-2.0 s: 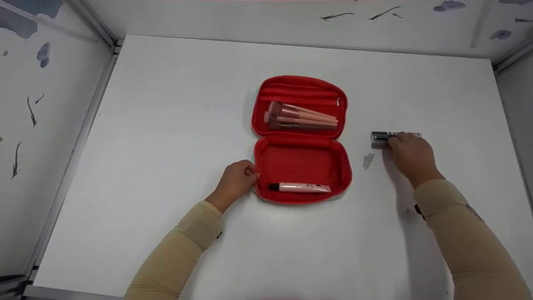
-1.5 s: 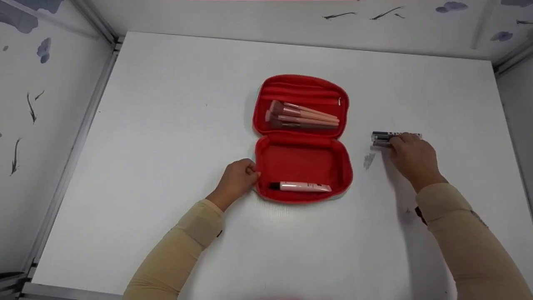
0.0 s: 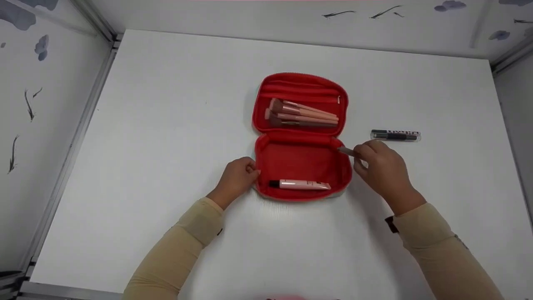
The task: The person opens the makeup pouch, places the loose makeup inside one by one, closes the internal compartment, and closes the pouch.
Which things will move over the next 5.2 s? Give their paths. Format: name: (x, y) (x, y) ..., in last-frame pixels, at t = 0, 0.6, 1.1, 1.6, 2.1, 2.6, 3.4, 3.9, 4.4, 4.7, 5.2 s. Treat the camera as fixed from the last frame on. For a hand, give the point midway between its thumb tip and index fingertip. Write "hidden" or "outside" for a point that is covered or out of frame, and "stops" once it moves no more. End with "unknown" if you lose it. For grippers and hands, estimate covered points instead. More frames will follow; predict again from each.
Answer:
slim rose-gold makeup pencil: (363, 157) (341, 163) (323, 170) (311, 173) (307, 175) (304, 176) stops
right hand: (357, 156) (334, 164) (319, 174) (308, 178) (304, 182) (298, 185) (299, 184) (300, 178) (311, 155) (324, 145) (359, 132)

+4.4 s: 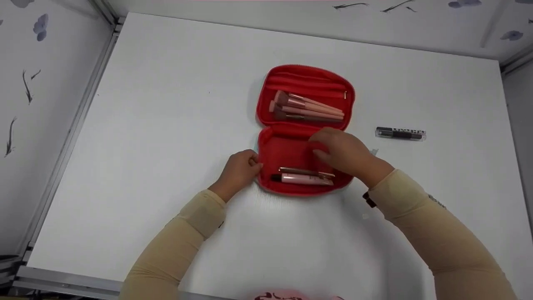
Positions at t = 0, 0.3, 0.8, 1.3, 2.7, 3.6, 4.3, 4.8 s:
right hand: (315, 150) (329, 141) (365, 129) (385, 136) (395, 136) (392, 137) (396, 141) (383, 141)

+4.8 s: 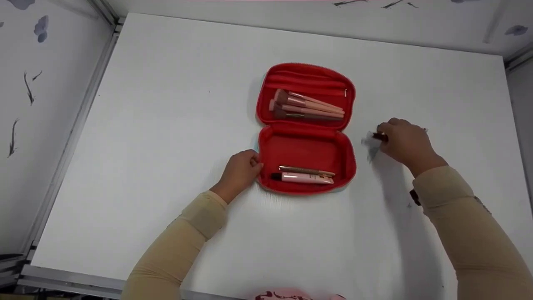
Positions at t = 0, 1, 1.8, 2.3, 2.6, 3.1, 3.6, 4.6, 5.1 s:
dark makeup stick with clear caps: (393, 139) (355, 137) (324, 148) (312, 157) (309, 160) (307, 162) stops
right hand: (384, 139) (343, 139) (314, 152) (302, 162) (297, 166) (296, 170) (297, 171) (298, 168) (300, 163)

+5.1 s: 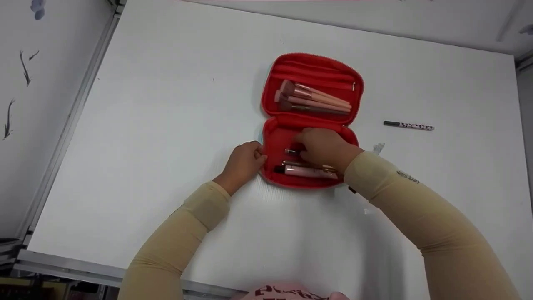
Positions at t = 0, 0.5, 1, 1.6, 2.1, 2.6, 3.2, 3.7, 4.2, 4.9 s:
right hand: (304, 157) (312, 139) (336, 123) (362, 121) (378, 124) (388, 127) (398, 127) stops

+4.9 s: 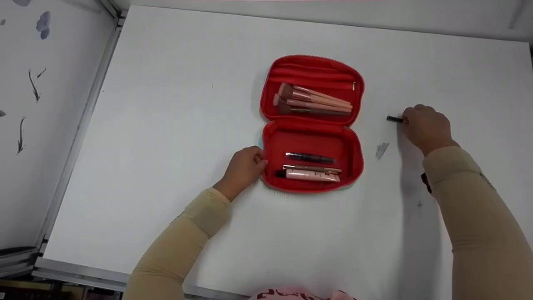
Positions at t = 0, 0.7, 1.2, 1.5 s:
patterned eyeliner pen with black cap: (412, 123) (405, 122) (383, 121) (366, 121)
right hand: (407, 123) (401, 124) (375, 124) (358, 124)

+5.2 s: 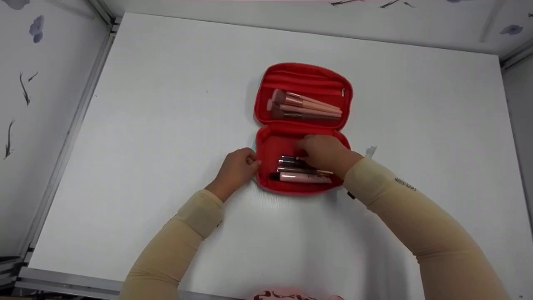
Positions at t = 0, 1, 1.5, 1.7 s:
left hand: (263, 163) (259, 137) (271, 122) (274, 117)
right hand: (304, 161) (346, 129) (355, 121) (355, 119)

